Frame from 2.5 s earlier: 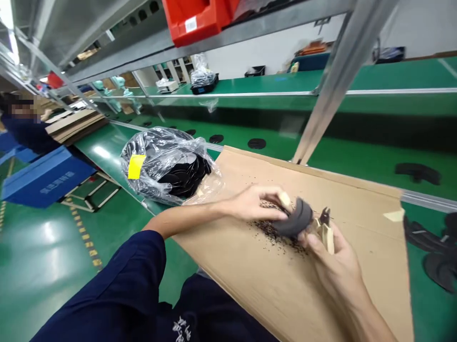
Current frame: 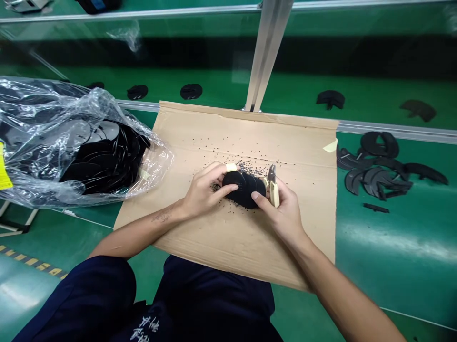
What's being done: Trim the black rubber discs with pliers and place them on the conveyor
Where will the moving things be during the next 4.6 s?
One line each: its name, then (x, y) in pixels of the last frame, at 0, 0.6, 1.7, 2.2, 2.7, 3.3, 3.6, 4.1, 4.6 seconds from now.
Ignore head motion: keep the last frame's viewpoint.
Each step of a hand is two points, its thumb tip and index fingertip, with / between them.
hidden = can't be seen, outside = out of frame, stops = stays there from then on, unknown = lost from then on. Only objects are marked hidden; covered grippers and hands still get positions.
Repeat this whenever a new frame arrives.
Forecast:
yellow-handled cutting pliers: (273, 185) (270, 185) (260, 205) (259, 204) (265, 197) (256, 197) (256, 199) (257, 192) (258, 198)
curved black rubber piece: (253, 192) (252, 191) (246, 199) (242, 202) (239, 194) (236, 197) (236, 199) (234, 190) (241, 192)
black rubber disc: (236, 186) (235, 187) (237, 196) (234, 201) (231, 193) (231, 196) (231, 198) (228, 190) (236, 191)
left hand: (239, 186)/(240, 168) (238, 186)/(246, 162) (241, 202)/(248, 186) (242, 205)/(241, 194) (239, 199)/(242, 185) (238, 200)/(240, 191) (240, 204)/(240, 194) (240, 193)/(240, 182) (233, 187)/(238, 185)
right hand: (250, 187)/(257, 187) (247, 191)/(252, 184) (245, 199)/(247, 200) (243, 200)/(245, 200) (249, 195)/(249, 190) (255, 191)/(251, 188) (260, 191)/(254, 191) (261, 187)/(254, 182) (258, 192)/(251, 192)

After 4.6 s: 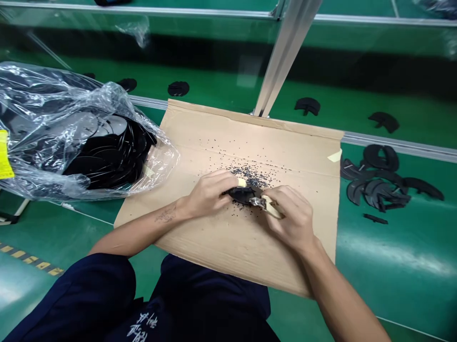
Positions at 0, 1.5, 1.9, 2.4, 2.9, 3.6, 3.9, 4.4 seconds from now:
yellow-handled cutting pliers: (264, 204) (269, 202) (267, 191) (257, 196) (254, 201) (275, 201) (276, 198) (281, 190)
curved black rubber piece: (243, 196) (246, 204) (238, 180) (233, 103) (218, 96) stops
black rubber disc: (239, 195) (240, 202) (226, 177) (230, 102) (215, 96) stops
curved black rubber piece: (308, 105) (308, 105) (308, 105) (308, 105) (341, 104) (267, 192) (251, 190) (254, 196)
left hand: (239, 191)/(245, 190) (239, 198)/(250, 194) (231, 170)/(235, 168) (241, 89)/(237, 90) (313, 120)/(306, 120) (239, 179)/(240, 176) (110, 130)/(121, 136) (210, 157)/(207, 145)
right hand: (264, 197)/(257, 198) (266, 195)/(257, 195) (270, 191)/(264, 184) (261, 199)/(261, 193) (262, 204)/(258, 198) (270, 194)/(265, 190) (260, 193)/(261, 186) (259, 188)/(264, 185)

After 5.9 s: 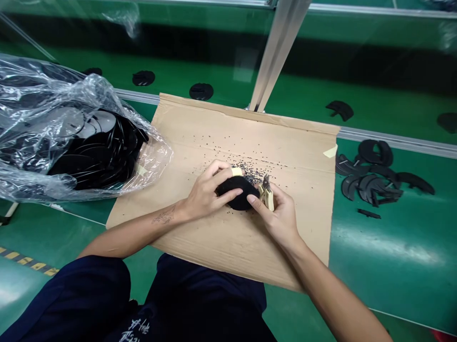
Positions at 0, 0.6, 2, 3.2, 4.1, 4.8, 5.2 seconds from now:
yellow-handled cutting pliers: (268, 193) (259, 203) (255, 199) (259, 194) (260, 198) (258, 201) (260, 202)
curved black rubber piece: (247, 194) (244, 196) (237, 194) (230, 189) (244, 203) stops
black rubber disc: (233, 191) (237, 194) (232, 194) (222, 189) (239, 201) (238, 205) (236, 203)
left hand: (241, 188)/(243, 173) (243, 198)/(246, 187) (238, 201)/(240, 190) (236, 193)/(238, 183) (227, 193)/(242, 192) (234, 199)/(244, 197) (234, 201)/(246, 198)
right hand: (246, 192)/(254, 194) (248, 198)/(247, 196) (254, 195)/(247, 189) (253, 193)/(248, 184) (264, 190)/(256, 186) (262, 190)/(256, 188) (263, 193)/(254, 194)

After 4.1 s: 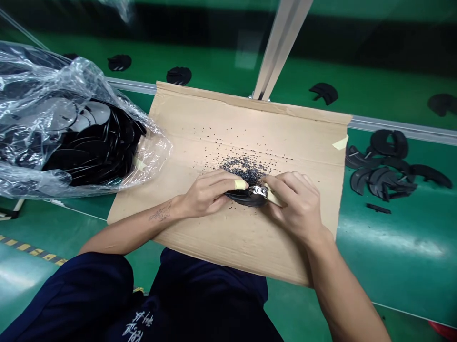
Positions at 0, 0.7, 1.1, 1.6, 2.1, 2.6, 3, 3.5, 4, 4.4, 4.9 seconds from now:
yellow-handled cutting pliers: (266, 193) (263, 197) (265, 197) (273, 183) (266, 189) (256, 195) (272, 190) (277, 193) (285, 186) (290, 181) (284, 185)
curved black rubber piece: (248, 198) (247, 200) (246, 201) (238, 181) (232, 78) (208, 78) stops
black rubber disc: (242, 196) (241, 200) (240, 199) (224, 180) (227, 77) (206, 78) stops
curved black rubber piece: (324, 92) (324, 92) (324, 92) (324, 92) (324, 92) (324, 92) (417, 88) (265, 195) (276, 198) (284, 200) (275, 200)
black rubber disc: hidden hidden hidden hidden hidden hidden hidden hidden (128, 116) (255, 176) (247, 189)
left hand: (230, 187)/(246, 187) (237, 195)/(248, 193) (237, 197)/(251, 194) (233, 177)/(235, 180) (238, 73)/(236, 68) (322, 108)/(316, 109) (322, 94)/(317, 100) (216, 171)/(221, 167) (116, 107)/(113, 108) (250, 182)/(253, 187) (258, 191)/(257, 175)
right hand: (269, 185)/(261, 180) (267, 184)/(261, 182) (268, 188)/(258, 189) (273, 182)/(265, 175) (267, 188)/(265, 183) (264, 196)/(260, 191) (276, 189)/(273, 179) (261, 186)/(263, 183) unknown

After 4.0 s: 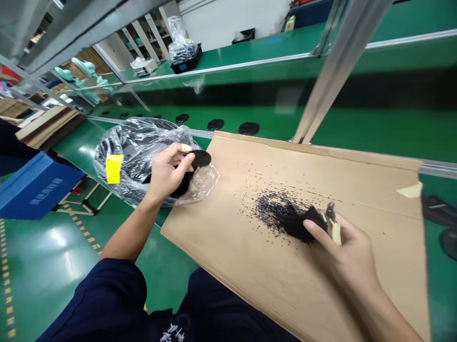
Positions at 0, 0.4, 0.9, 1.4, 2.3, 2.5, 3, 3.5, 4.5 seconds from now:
yellow-handled cutting pliers: (326, 231) (332, 226) (326, 229) (319, 230) (307, 241) (312, 244) (314, 245) (311, 242) (301, 235)
curved black rubber piece: (297, 226) (302, 233) (298, 236) (293, 236) (285, 230) (289, 232) (289, 234) (289, 233) (283, 228)
black rubber disc: (199, 159) (298, 216) (290, 227) (286, 228) (281, 227) (282, 228) (281, 230) (283, 229) (278, 224)
left hand: (195, 154)/(192, 154) (288, 220)/(291, 225) (296, 230)/(295, 215) (296, 222)/(286, 215) (294, 237)/(281, 224) (294, 242)/(290, 222) (290, 239)/(294, 223) (290, 239)/(293, 226) (284, 231)/(287, 223)

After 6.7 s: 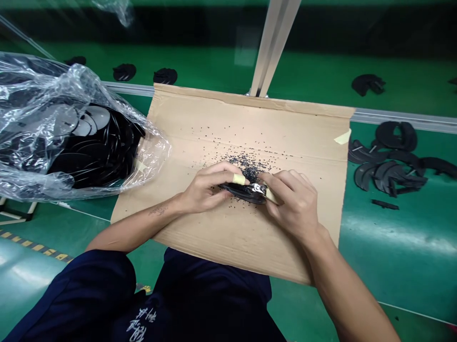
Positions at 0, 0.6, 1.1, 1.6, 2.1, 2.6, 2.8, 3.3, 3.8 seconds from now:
yellow-handled cutting pliers: (265, 191) (265, 187) (262, 184) (256, 190) (254, 194) (264, 184) (261, 187) (322, 176) hidden
curved black rubber piece: (247, 194) (245, 193) (228, 68) (214, 88) stops
black rubber disc: (240, 191) (237, 191) (223, 69) (212, 87) stops
curved black rubber piece: (368, 84) (368, 84) (368, 84) (368, 84) (368, 84) (356, 98) (371, 76) (282, 175) hidden
left hand: (237, 186)/(249, 183) (241, 194)/(251, 185) (229, 60)/(228, 65) (325, 143)/(324, 141) (372, 106)/(373, 93) (363, 99)/(370, 99) (380, 80)/(389, 77) (283, 170)/(287, 170) (132, 129)/(128, 132)
right hand: (269, 182)/(257, 177) (269, 184)/(258, 178) (266, 184)/(264, 180) (261, 197)/(263, 187) (257, 202)/(264, 188) (264, 189)/(260, 187) (271, 188)/(267, 184) (290, 173)/(285, 162) unknown

